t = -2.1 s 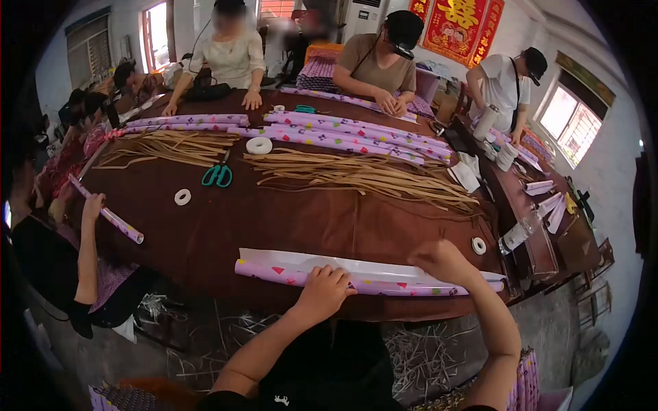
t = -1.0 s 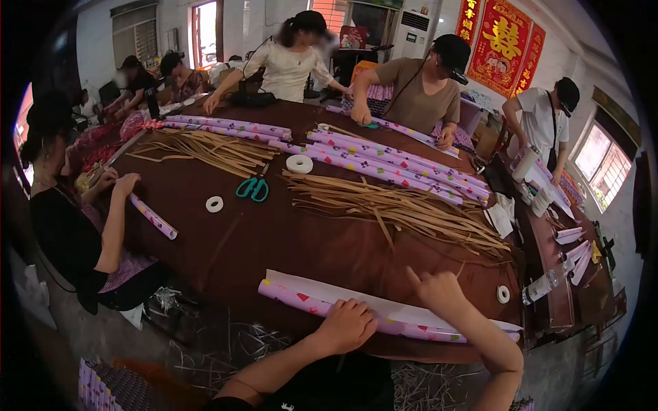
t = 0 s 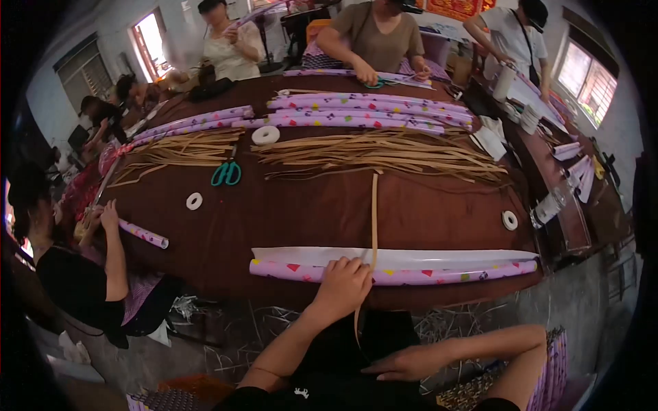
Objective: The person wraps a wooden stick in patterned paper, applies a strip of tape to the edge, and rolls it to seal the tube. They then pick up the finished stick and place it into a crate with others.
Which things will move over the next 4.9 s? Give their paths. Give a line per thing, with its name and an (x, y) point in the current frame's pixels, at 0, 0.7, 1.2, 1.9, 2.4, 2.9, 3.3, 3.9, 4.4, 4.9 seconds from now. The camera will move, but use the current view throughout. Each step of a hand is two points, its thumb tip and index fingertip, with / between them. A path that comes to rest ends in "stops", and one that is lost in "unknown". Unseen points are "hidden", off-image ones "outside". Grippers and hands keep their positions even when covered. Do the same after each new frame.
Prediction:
purple patterned paper roll: (394, 270) (395, 270) (381, 273) (372, 271) (376, 273) (373, 274) (371, 274) stops
long thin brown strip: (374, 257) (378, 243) (393, 276) (314, 322) (328, 315) (347, 310) (365, 283) (345, 287) (363, 273) (359, 274)
left hand: (368, 278)/(366, 272) (371, 280)/(368, 270) (367, 277)/(362, 272) (320, 274)/(318, 272) (281, 260)/(285, 258) (276, 261)/(278, 254) (260, 256)/(259, 251) (258, 248)/(255, 242) (258, 247)/(254, 237) (259, 245)/(254, 235)
right hand: (380, 377)/(364, 371) (350, 205)/(355, 203) (304, 244)/(297, 237) (294, 244)/(295, 251) (301, 267)/(304, 270) (304, 269)/(302, 265) (305, 256)/(306, 254) stops

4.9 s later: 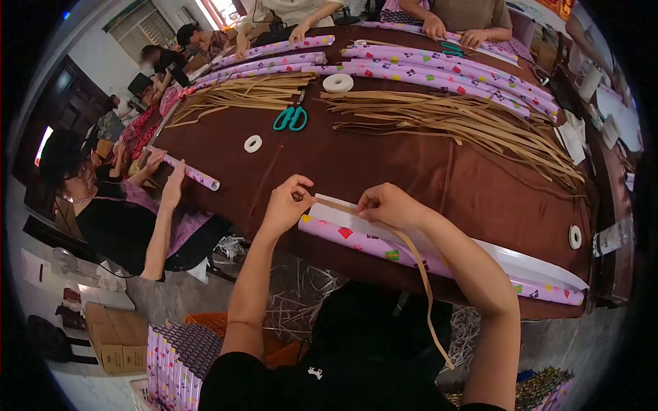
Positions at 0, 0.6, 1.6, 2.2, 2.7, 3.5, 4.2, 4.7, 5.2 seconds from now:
purple patterned paper roll: (424, 254) (423, 254) (426, 255) (429, 258) (432, 257) (451, 263) (452, 261) (463, 266) (460, 263)
long thin brown strip: (415, 253) (411, 252) (407, 252) (411, 257) (433, 249) (450, 239) (455, 239) (466, 243) (464, 244)
left hand: (314, 200)/(311, 188) (315, 200)/(311, 188) (354, 226)/(356, 218) (357, 230)/(357, 216) (358, 231)/(359, 217) (357, 231)/(359, 218) (410, 253)/(403, 232) (446, 266)/(445, 243) (447, 266)/(445, 241)
right hand: (363, 217)/(362, 214) (363, 217)/(364, 213) (362, 216)/(363, 212) (369, 228)/(364, 211) (443, 255)/(451, 237) (459, 240)/(474, 227) (458, 240)/(472, 227) (457, 240)/(475, 232) (493, 261)/(501, 257)

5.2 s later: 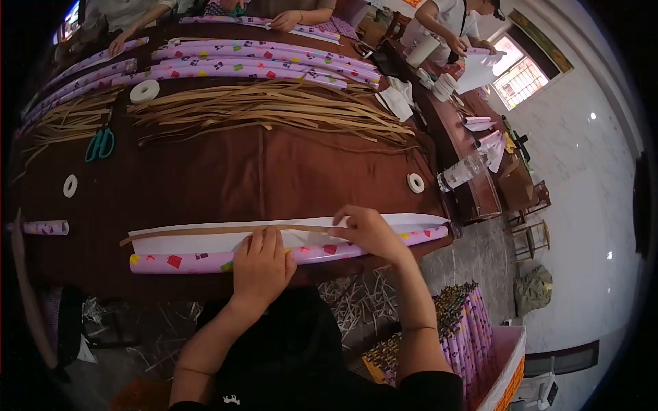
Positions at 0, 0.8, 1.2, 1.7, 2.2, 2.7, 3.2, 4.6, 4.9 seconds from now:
purple patterned paper roll: (300, 247) (322, 245) (320, 245) (318, 242) (315, 244) (321, 240) (321, 241) (297, 245) (291, 249)
long thin brown strip: (296, 227) (320, 223) (316, 223) (313, 222) (318, 225) (317, 221) (316, 222) (295, 224) (270, 233)
right hand: (334, 233)/(341, 226) (434, 215)/(434, 214) (427, 215)/(428, 214) (427, 213)/(436, 209) (440, 209)/(452, 199) (437, 215)/(439, 212) (434, 215)/(437, 212) (448, 209)/(454, 206) (338, 265)/(331, 240)

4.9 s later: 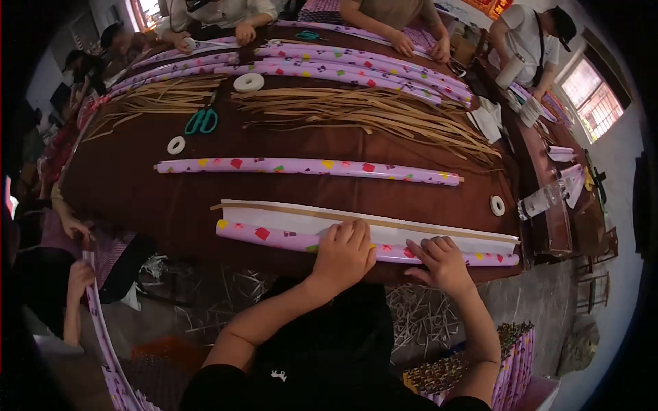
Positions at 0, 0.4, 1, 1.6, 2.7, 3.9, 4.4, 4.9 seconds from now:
purple patterned paper roll: (374, 244) (361, 242) (352, 241) (367, 253) (407, 263) (390, 246) (396, 245) (402, 243)
long thin brown strip: (372, 222) (372, 222) (348, 222) hidden hidden hidden hidden hidden
left hand: (371, 249)/(366, 225) (357, 259)/(360, 235) (345, 263)/(348, 238) (345, 262)/(341, 251) (341, 260)/(363, 240) (360, 249)/(378, 232) (370, 254)/(377, 219) (369, 242)/(370, 209)
right hand: (414, 268)/(413, 242) (398, 262)/(397, 237) (411, 233)/(413, 225) (414, 261)/(400, 244) (405, 276)/(401, 254) (409, 262)/(398, 236) (383, 273)/(387, 240) (416, 270)/(435, 234)

